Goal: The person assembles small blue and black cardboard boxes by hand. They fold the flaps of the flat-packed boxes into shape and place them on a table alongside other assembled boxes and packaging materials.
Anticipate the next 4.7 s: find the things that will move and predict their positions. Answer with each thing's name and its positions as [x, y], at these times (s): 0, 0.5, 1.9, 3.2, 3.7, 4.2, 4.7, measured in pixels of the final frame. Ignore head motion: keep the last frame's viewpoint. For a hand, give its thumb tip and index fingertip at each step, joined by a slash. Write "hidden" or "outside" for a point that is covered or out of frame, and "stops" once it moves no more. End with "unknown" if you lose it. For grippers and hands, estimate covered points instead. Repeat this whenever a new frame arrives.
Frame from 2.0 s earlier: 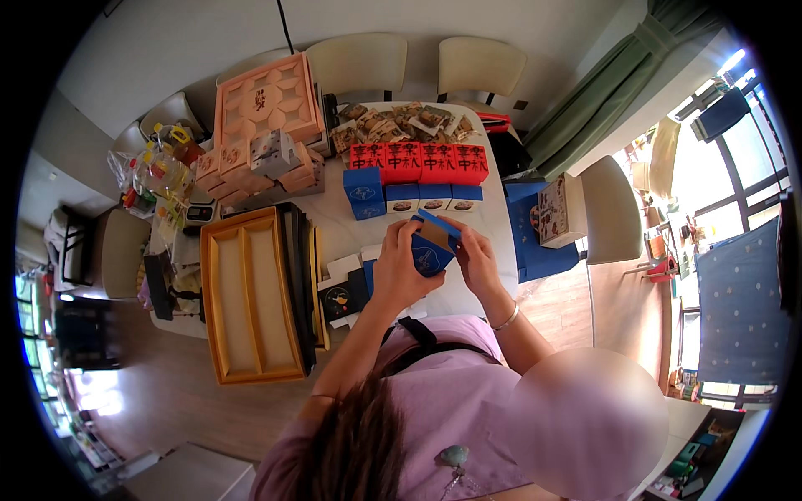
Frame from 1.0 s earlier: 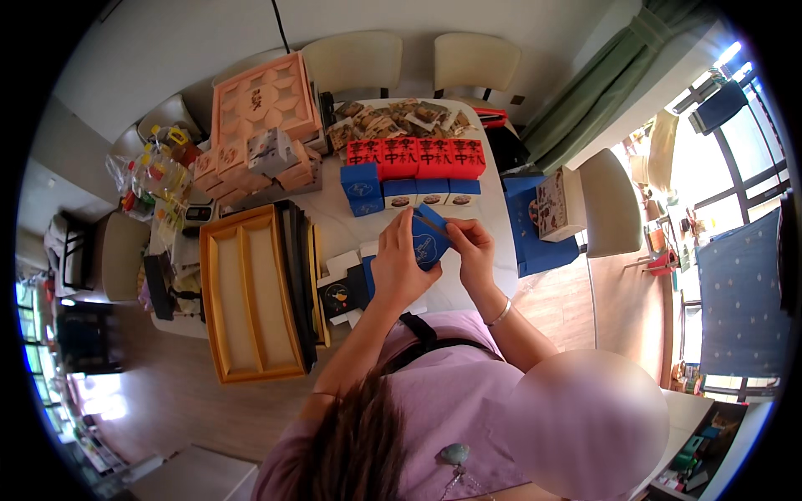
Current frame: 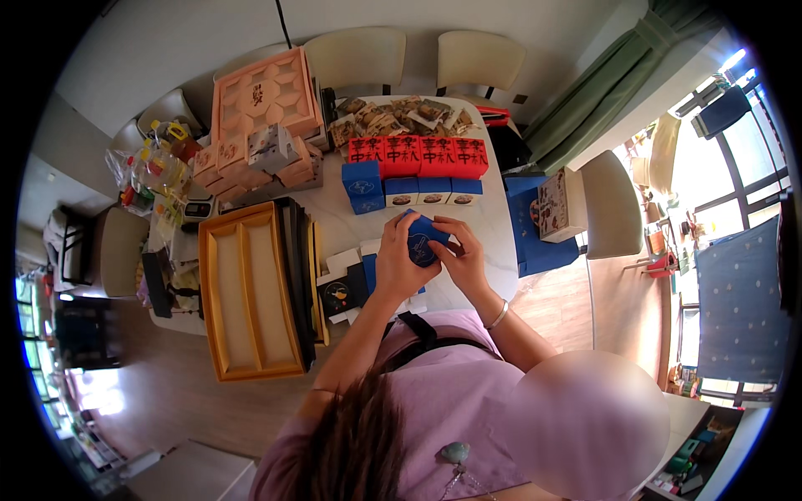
small blue cardboard box: [426, 240] [413, 248] [399, 176] stops
small blue cardboard box: [370, 271] [370, 271] [394, 274] [405, 255] [433, 244] [442, 259] [443, 268]
left hand: [437, 257]/[418, 215] [394, 239]/[418, 230] [381, 285]/[366, 275] [404, 255]/[400, 241] [427, 245]/[417, 233] [442, 262]/[416, 231] [438, 277]/[425, 239]
right hand: [433, 244]/[433, 227] [430, 253]/[428, 217] [424, 273]/[426, 263] [421, 272]/[416, 246] [468, 230]/[450, 221] [456, 237]/[446, 231] [458, 237]/[450, 237]

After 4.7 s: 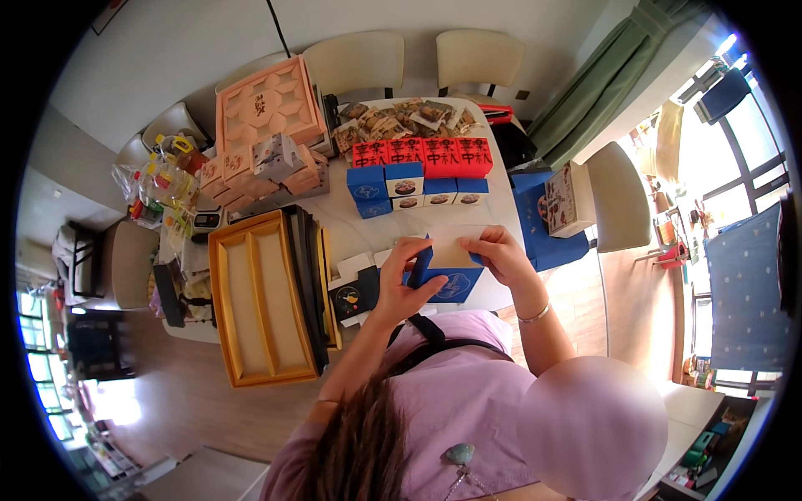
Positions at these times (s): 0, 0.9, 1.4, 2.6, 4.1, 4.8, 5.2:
small blue cardboard box: [449, 269] [444, 246] [435, 246] [435, 242] [432, 227] [424, 235] [432, 248]
left hand: [446, 278]/[431, 241] [460, 279]/[420, 217] [451, 274]/[413, 227] [440, 265]/[410, 211] [428, 244]/[418, 229] [393, 226]/[414, 224] [414, 238]/[422, 236]
right hand: [464, 237]/[456, 237] [468, 214]/[460, 213] [459, 229]/[445, 217] [454, 228]/[457, 227] [453, 226]/[462, 196] [446, 255]/[441, 232] [453, 227]/[442, 223]

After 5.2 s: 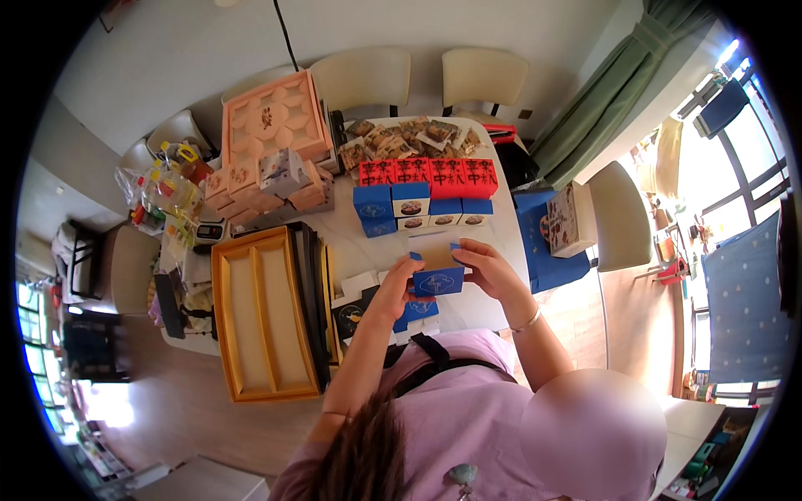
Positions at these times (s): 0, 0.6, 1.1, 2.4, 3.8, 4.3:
small blue cardboard box: [437, 269] [442, 251] [434, 212] [442, 235] [441, 246] [441, 244]
left hand: [420, 259]/[427, 257] [462, 275]/[419, 228] [455, 235]/[417, 191] [458, 256]/[422, 205] [459, 266]/[428, 225] [410, 231]/[436, 235]
right hand: [459, 248]/[448, 244] [461, 238]/[452, 228] [466, 188]/[455, 176] [462, 227]/[464, 218] [454, 246]/[453, 231] [461, 253]/[455, 228]

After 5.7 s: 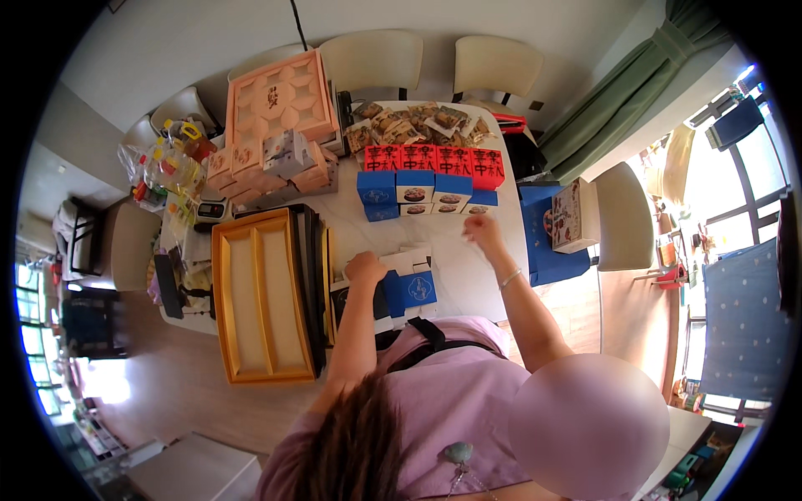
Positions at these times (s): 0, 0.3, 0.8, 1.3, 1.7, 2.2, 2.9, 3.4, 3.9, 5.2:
small blue cardboard box: [452, 192] [452, 192] [452, 192] [446, 228] [455, 233] [459, 194] [448, 188] [451, 189] [452, 189] hidden
small blue cardboard box: [411, 291] [409, 290] [412, 291] [414, 290] [414, 290] [414, 290] [414, 290] [414, 290] [414, 290] [427, 213]
left hand: [380, 266]/[374, 261] [391, 282]/[384, 286] [402, 277]/[387, 277] [419, 265]/[410, 235] [437, 258]/[435, 231] [375, 219]/[353, 198] [371, 208]/[358, 195] [368, 216]/[347, 207] [372, 213]/[357, 201] [402, 211]/[401, 205]
right hand: [462, 229]/[463, 222] [428, 287]/[430, 282] [456, 241]/[465, 232] [446, 260]/[452, 226] [458, 262]/[468, 231] [472, 206]/[471, 183] [464, 194]/[464, 168] [468, 198]/[473, 173] [457, 241]/[462, 234] [447, 226]/[455, 207]

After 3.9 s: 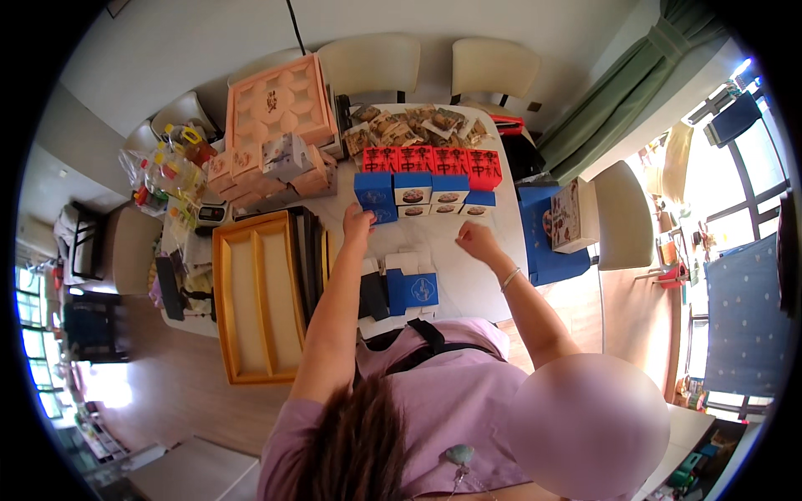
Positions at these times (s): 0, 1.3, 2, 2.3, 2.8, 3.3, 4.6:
small blue cardboard box: [412, 291] [423, 213] [455, 203] [455, 225] [457, 238] [460, 219] [460, 215]
left hand: [371, 215]/[355, 204] [399, 212]/[397, 206] [450, 219]/[431, 171] [445, 225]/[416, 172] [443, 228]/[443, 212] [478, 253]/[436, 180] [464, 242]/[438, 183]
right hand: [456, 242]/[460, 236] [443, 226]/[452, 207] [485, 213]/[485, 175] [495, 208]/[478, 189] [482, 205]/[473, 184] [488, 189]/[482, 185] [492, 198]/[485, 185]

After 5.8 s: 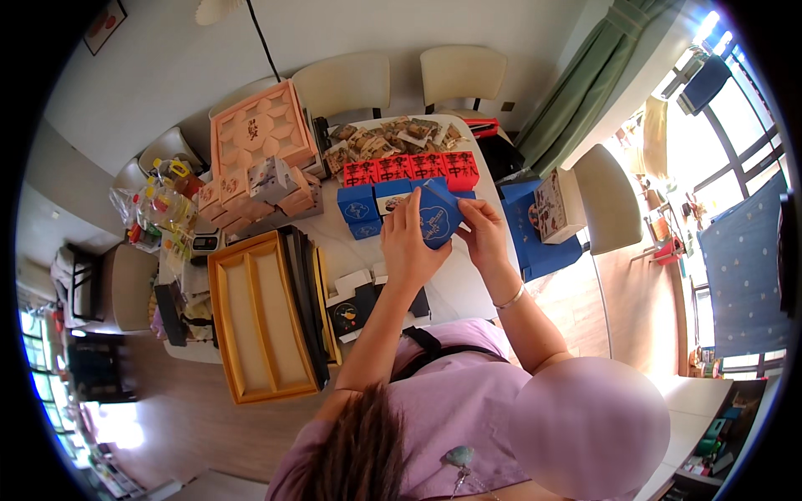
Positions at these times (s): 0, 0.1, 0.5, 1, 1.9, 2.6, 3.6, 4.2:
left hand: [444, 238]/[418, 188] [444, 238]/[418, 188] [441, 238]/[422, 189] [445, 241]/[427, 192] [432, 248]/[440, 201] [407, 218]/[419, 214] [453, 246]/[410, 198] [442, 246]/[411, 206]
right hand: [464, 203]/[465, 204] [463, 203]/[464, 204] [461, 205]/[464, 207] [458, 206]/[458, 200] [447, 234]/[451, 204] [449, 238]/[451, 209] [457, 214]/[452, 205] [452, 215]/[444, 203]

